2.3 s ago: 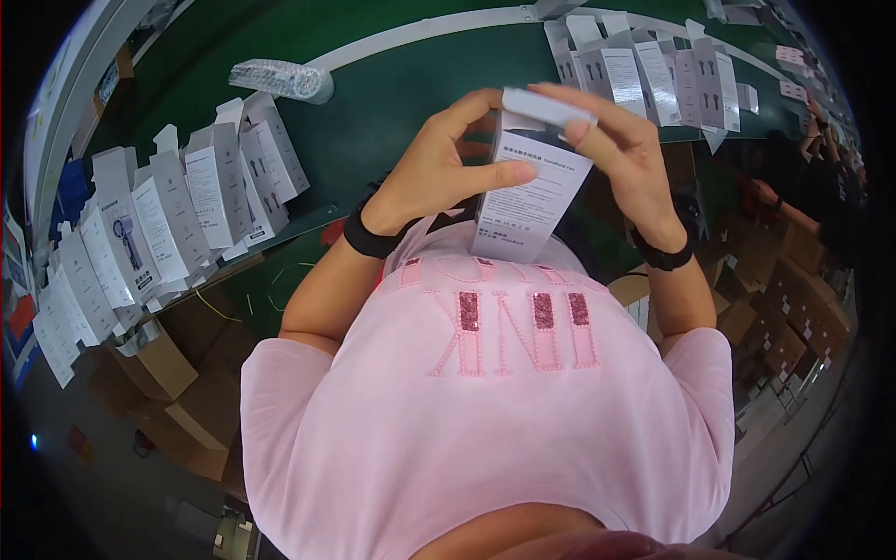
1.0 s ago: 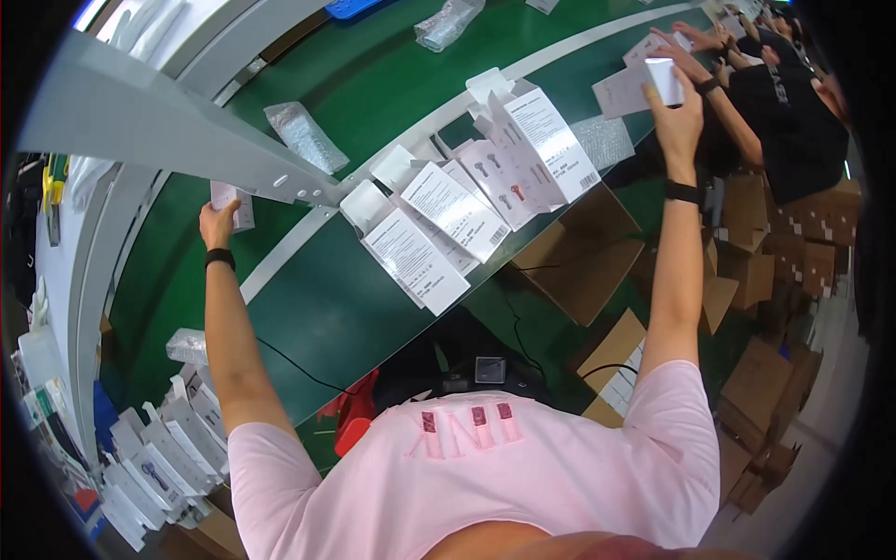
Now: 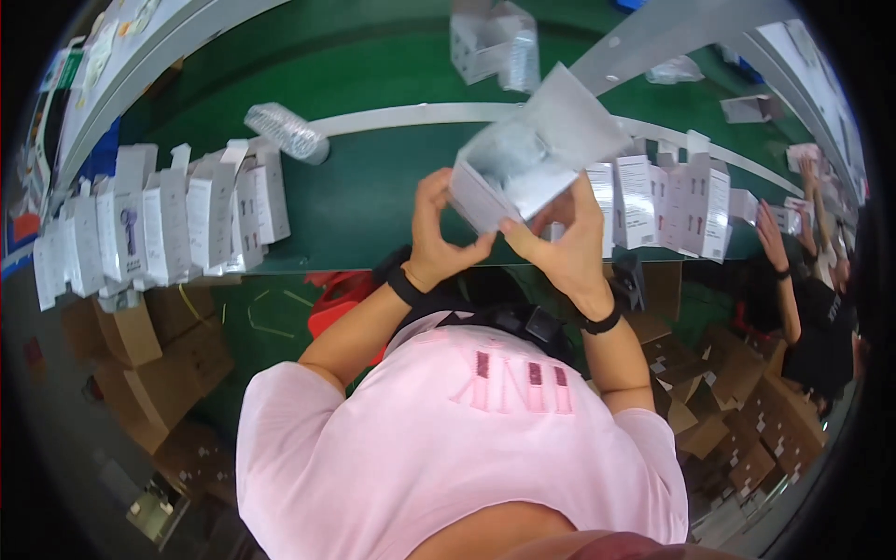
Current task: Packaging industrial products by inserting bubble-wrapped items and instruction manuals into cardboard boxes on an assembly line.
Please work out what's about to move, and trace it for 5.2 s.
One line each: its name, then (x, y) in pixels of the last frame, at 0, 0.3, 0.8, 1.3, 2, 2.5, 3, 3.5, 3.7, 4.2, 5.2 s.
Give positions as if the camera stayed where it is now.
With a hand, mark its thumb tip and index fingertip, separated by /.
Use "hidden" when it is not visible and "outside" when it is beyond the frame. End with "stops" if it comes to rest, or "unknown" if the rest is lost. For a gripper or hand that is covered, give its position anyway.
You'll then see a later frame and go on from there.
white product box: (529, 165) (782, 299) (751, 213) (739, 205) hidden hidden hidden hidden hidden hidden hidden
white product box: (479, 45) (479, 45) (486, 108) (431, 142) (389, 209) (372, 211) stops
bubble-wrapped handheld fan: (519, 56) (519, 56) (519, 56) (519, 56) (471, 70) (435, 189) (371, 230) (375, 173) (350, 14) outside hidden
bubble-wrapped handheld fan: (287, 133) (287, 133) (287, 133) (287, 133) (287, 133) (287, 133) (287, 133) (287, 133) (287, 133) (303, 134) (328, 213)
left hand: (491, 237)/(452, 174) (444, 77)/(377, 35) (479, 143)/(441, 95) (448, 183)/(400, 124) (401, 195)/(360, 163) (389, 241)/(398, 181) (353, 282)/(413, 208) (345, 185)/(346, 156) (306, 147)/(259, 157) (323, 155)/(310, 143) (315, 231)/(381, 221)
right hand: (504, 230)/(538, 171) (774, 317)/(796, 320) (730, 220)/(744, 220) (737, 213)/(757, 191) (470, 75)/(471, 85) (467, 241)/(537, 97) (393, 247)/(328, 225) (373, 135)/(385, 130) (376, 2)/(382, 12) outside (342, 200)/(320, 190)

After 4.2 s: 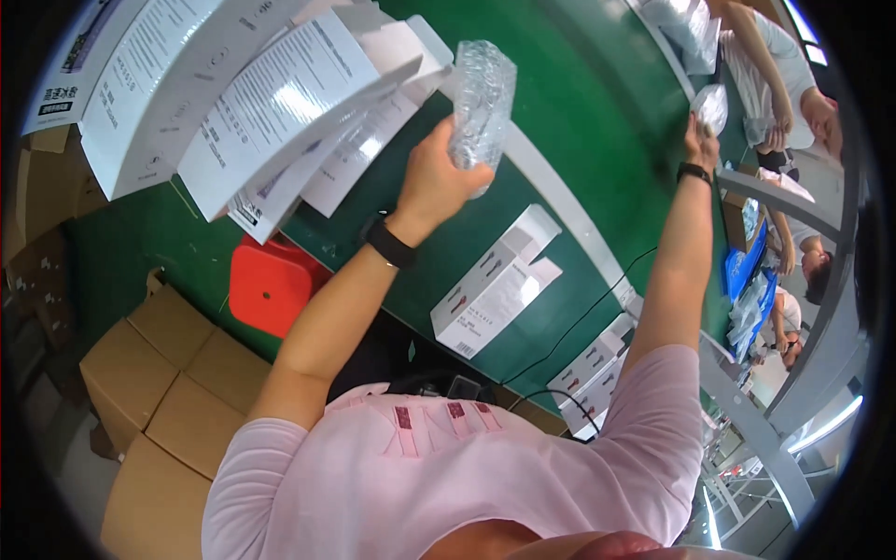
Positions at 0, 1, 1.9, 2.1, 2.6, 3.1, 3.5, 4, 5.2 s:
white product box: (491, 294) (491, 294) (524, 299) (517, 328) (514, 389) (523, 450) (567, 447) (479, 336) (549, 475)
bubble-wrapped handheld fan: (480, 109) (619, 456) (547, 412) (543, 415) (626, 416) (649, 462) (601, 453) (526, 313) (593, 474)
small bagged accessory: hidden hidden hidden hidden (552, 304) (552, 304) (552, 304) (527, 300) hidden
left hand: (483, 166)/(472, 124) (549, 416)/(594, 435) (564, 296)/(549, 258) (557, 287)/(554, 314) (574, 352)/(562, 373) (586, 405)/(548, 402) (572, 436)/(585, 392) (490, 299)/(505, 243) (608, 462)/(617, 431)
right hand: (704, 123)/(699, 112) (651, 473)/(668, 479) (595, 362)/(585, 363) (590, 368)/(583, 362) (690, 421)/(681, 399) (729, 452)/(696, 466) (596, 458)/(609, 430) (526, 280)/(540, 276) (627, 500)/(660, 458)

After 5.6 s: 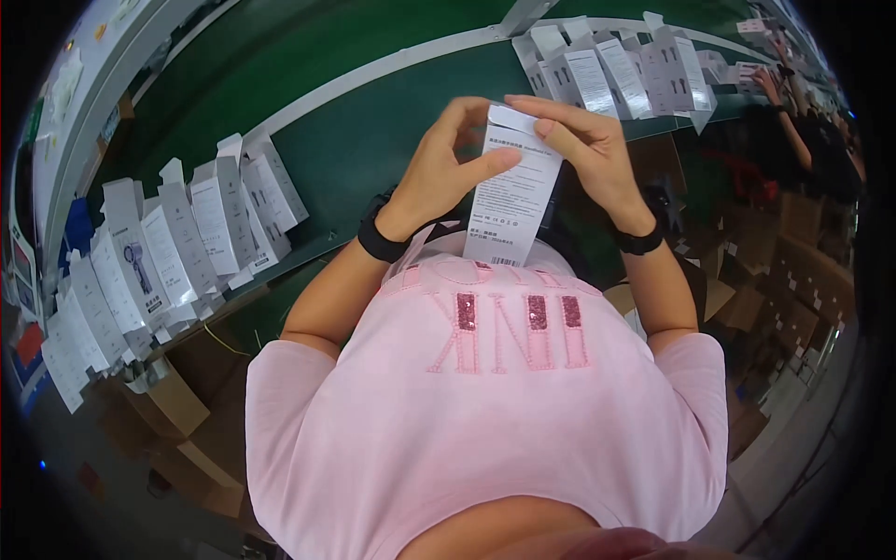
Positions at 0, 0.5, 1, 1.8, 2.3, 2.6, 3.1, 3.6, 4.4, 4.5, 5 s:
white product box: (514, 189) (531, 194) (743, 132) (737, 77) stops
white product box: hidden hidden outside outside (395, 127) (476, 128) (503, 125) (455, 156) (470, 138) stops
bubble-wrapped handheld fan: hidden hidden hidden hidden hidden (369, 97) (369, 97) (369, 97) (402, 94) (423, 101) (493, 92)
left hand: (517, 161)/(504, 117) (530, 169)/(531, 121) outside (437, 11)/outside (402, 126)/(354, 107) (478, 101)/(420, 82) (515, 111)/(448, 91) (471, 118)/(431, 117) (426, 161)/(394, 114) (445, 190)/(413, 127) (487, 197)/(477, 128)
right hand: (541, 125)/(516, 104) (549, 187)/(548, 126) (748, 129)/(766, 129) (743, 104)/(773, 114) (565, 145)/(558, 110) (595, 167)/(587, 142) (634, 145)/(623, 121) (544, 132)/(528, 108) (475, 53)/outside (477, 57)/outside (547, 64)/outside

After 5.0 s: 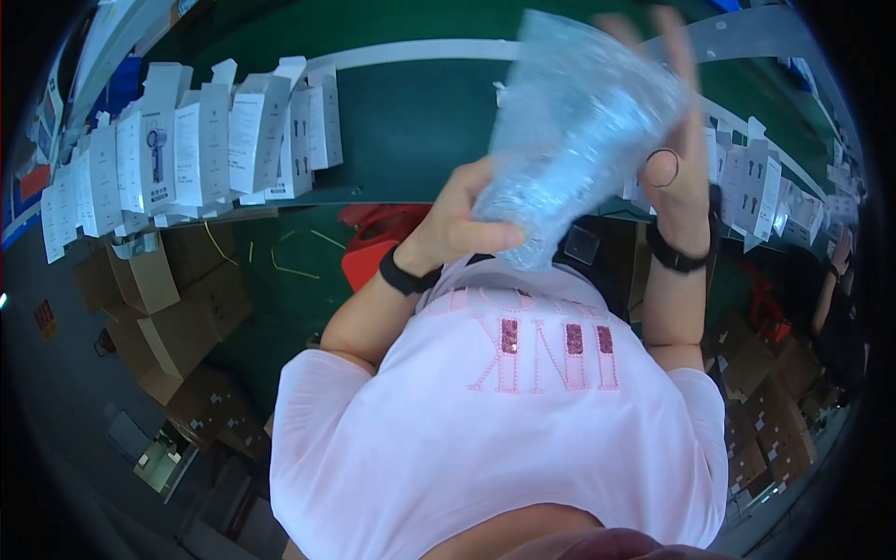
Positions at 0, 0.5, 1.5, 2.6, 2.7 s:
white product box: (534, 164) (535, 165) (559, 192) (482, 199) (507, 211)
bubble-wrapped handheld fan: (577, 137) (634, 83) (644, 132) (429, 143) hidden
small bagged accessory: hidden (516, 103) (516, 103) (526, 44) (432, 120)
left hand: (520, 237)/(543, 159) (524, 119)/(507, 132) (562, 125)/(592, 126) (384, 139)/(424, 125) (409, 123)/(456, 121)
right hand: (649, 145)/(650, 25) (665, 48)/(660, 39) (694, 59)/(682, 50) (534, 33)/(529, 17) (433, 97)/(426, 79)

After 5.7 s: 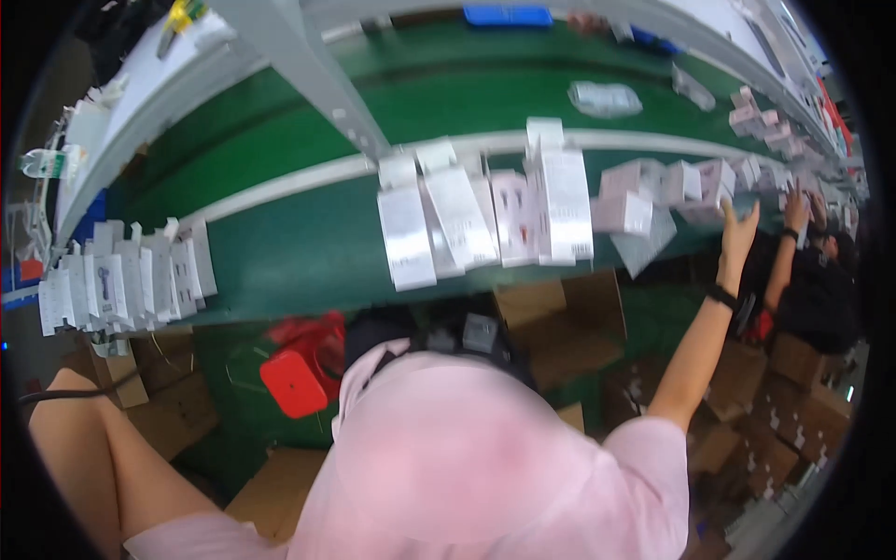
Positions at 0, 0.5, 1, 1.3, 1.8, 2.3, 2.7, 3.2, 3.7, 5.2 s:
bubble-wrapped handheld fan: (605, 98) (605, 98) (566, 103) (596, 90) (473, 225) (485, 301) (495, 260) (410, 280) (413, 270) (227, 298)
white product box: (406, 235) (406, 235) (406, 235) (406, 235) (406, 235) (406, 235) (398, 238) (348, 307) (331, 288) (224, 316)
right hand: (723, 202)/(752, 201) (641, 108)/(649, 75) (576, 110)/(566, 91) (596, 106)/(599, 72) (501, 243)/(522, 214) (553, 284)/(497, 200) (545, 208)/(537, 206) (375, 302)/(373, 269) (462, 178)/(452, 188) (314, 211)/(315, 191)

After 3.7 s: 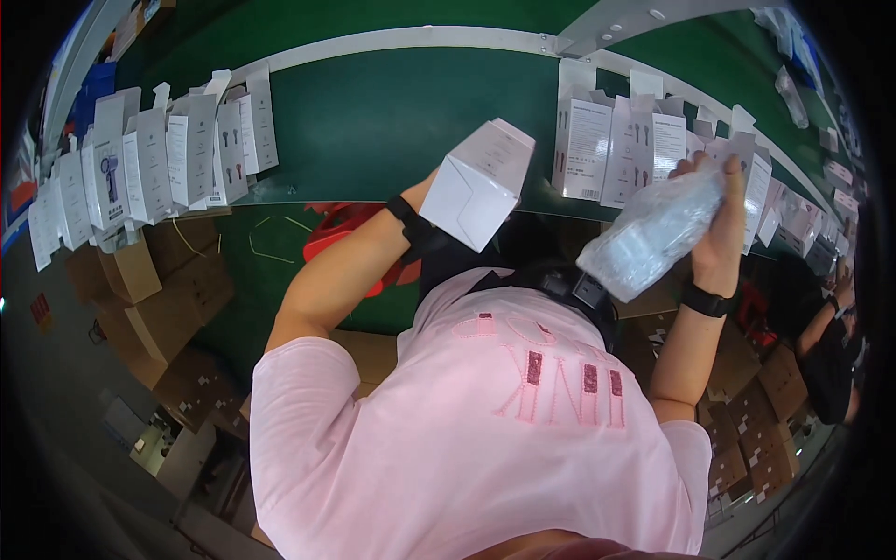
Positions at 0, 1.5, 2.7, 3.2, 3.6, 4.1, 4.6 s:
bubble-wrapped handheld fan: (652, 231) (308, 177) hidden hidden hidden hidden hidden
white product box: (479, 185) (308, 209) (446, 291) (477, 298) (503, 294) (661, 330) (733, 347)
left hand: (480, 149)/(515, 165) (253, 188)/(285, 158) (452, 191)/(512, 197) (469, 313)/(472, 211) (519, 275)/(535, 198) (666, 326)/(700, 256) (737, 336)/(754, 297)
right hand: (723, 159)/(698, 152) (489, 83)/(491, 56) (487, 302)/(489, 284) (521, 221)/(538, 152) (578, 271)/(564, 225) (697, 327)/(710, 286) (733, 350)/(761, 323)

